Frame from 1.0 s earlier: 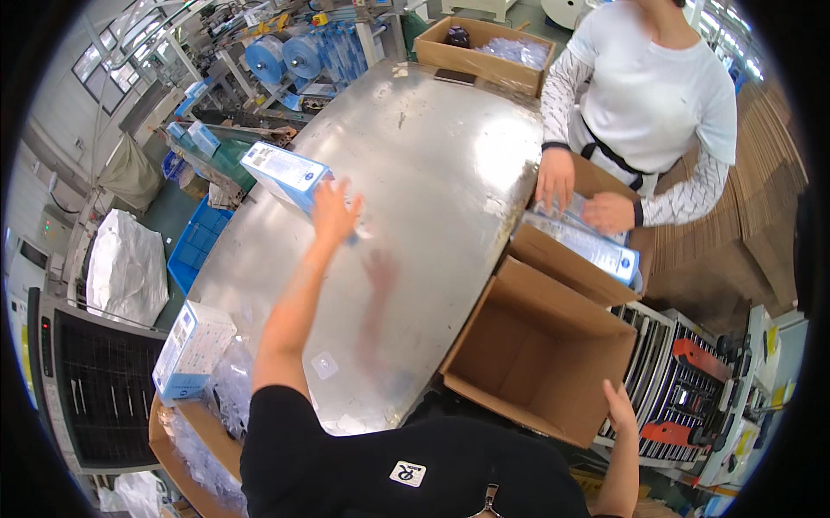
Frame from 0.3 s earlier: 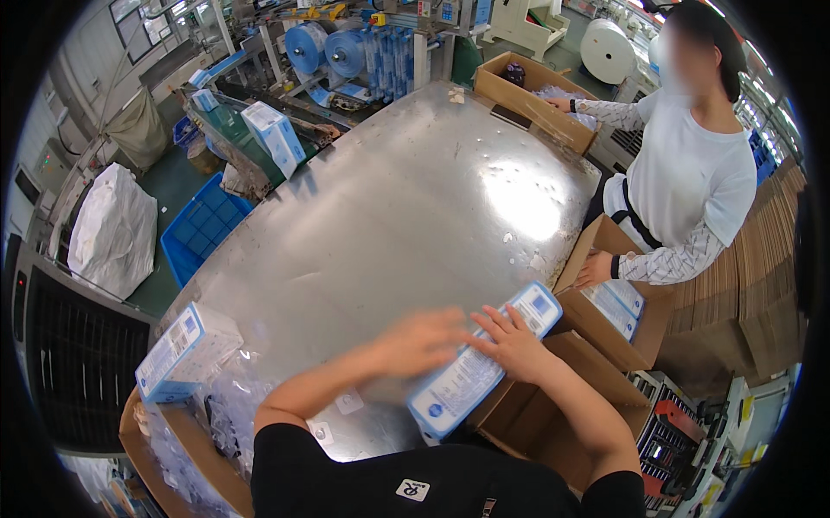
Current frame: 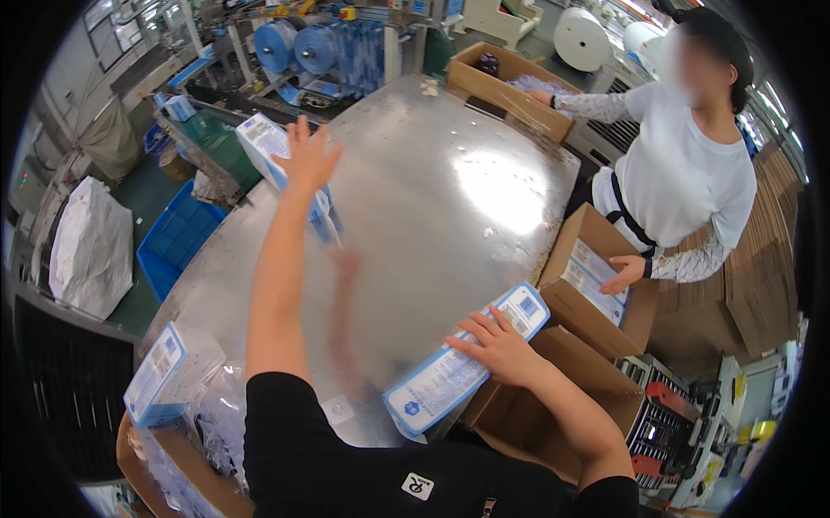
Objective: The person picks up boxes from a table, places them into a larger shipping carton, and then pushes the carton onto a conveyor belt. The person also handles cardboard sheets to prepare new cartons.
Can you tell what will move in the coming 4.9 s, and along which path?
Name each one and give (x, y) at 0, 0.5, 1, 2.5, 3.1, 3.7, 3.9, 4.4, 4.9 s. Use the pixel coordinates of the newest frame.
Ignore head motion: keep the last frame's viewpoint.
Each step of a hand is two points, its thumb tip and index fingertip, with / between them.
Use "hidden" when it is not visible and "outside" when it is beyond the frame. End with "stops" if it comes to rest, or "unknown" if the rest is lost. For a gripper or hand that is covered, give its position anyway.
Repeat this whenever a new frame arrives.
blue and white product box: (467, 360) (460, 361) (663, 409) hidden hidden hidden hidden hidden hidden
blue and white product box: (279, 159) (505, 331) (643, 376) hidden hidden hidden hidden hidden hidden
blue and white product box: hidden (243, 115) (243, 115) (454, 273) (479, 355) (506, 404) (650, 395) (651, 409) (533, 382)
blue and white product box: hidden hidden hidden (266, 130) (299, 190) (449, 325) (523, 345) (486, 423) (526, 440)
left hand: (340, 147)/(324, 130) (385, 336)/(389, 315) (486, 344)/(533, 320) (446, 311)/(445, 294) (313, 168)/(303, 161) (433, 324)/(459, 275) (457, 349)/(501, 325) (536, 429)/(530, 417) (497, 419)/(501, 405)
right hand: (488, 363)/(450, 341) (466, 364)/(442, 343) (665, 450)/(662, 418) (521, 369)/(521, 333) (470, 379)/(443, 340) (478, 407)/(464, 376) (643, 447)/(672, 397) (629, 457)/(634, 435) (528, 409)/(524, 381)

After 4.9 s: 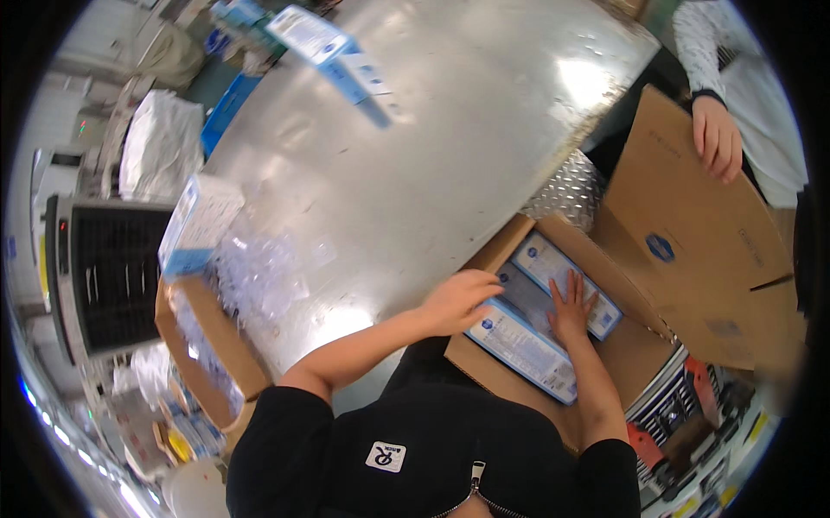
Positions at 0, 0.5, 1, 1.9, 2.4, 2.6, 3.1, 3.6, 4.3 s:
blue and white product box: (318, 47) (318, 47) (318, 47) (361, 92) (408, 172) (441, 201) (436, 219) (448, 292) (677, 418)
blue and white product box: hidden hidden hidden (352, 8) (352, 8) (352, 8) (352, 8) (461, 65) (575, 337)
small clear plastic clip: (322, 251) (322, 251) (343, 258) hidden hidden hidden hidden hidden hidden
left hand: (488, 307)/(498, 291) (305, 235)/(306, 230) (341, 261)/(341, 250) (360, 76)/(353, 52) (407, 255)/(423, 227) (385, 87)/(378, 46) (367, 60)/(372, 49) (470, 86)/(513, 46) (558, 331)/(603, 311)
right hand: (551, 316)/(555, 280) (551, 279)/(551, 260) (374, 261)/(358, 232) (521, 266)/(521, 262) (508, 258)/(523, 230) (530, 264)/(531, 239) (430, 236)/(382, 199) (451, 325)/(415, 259) (662, 467)/(672, 436)

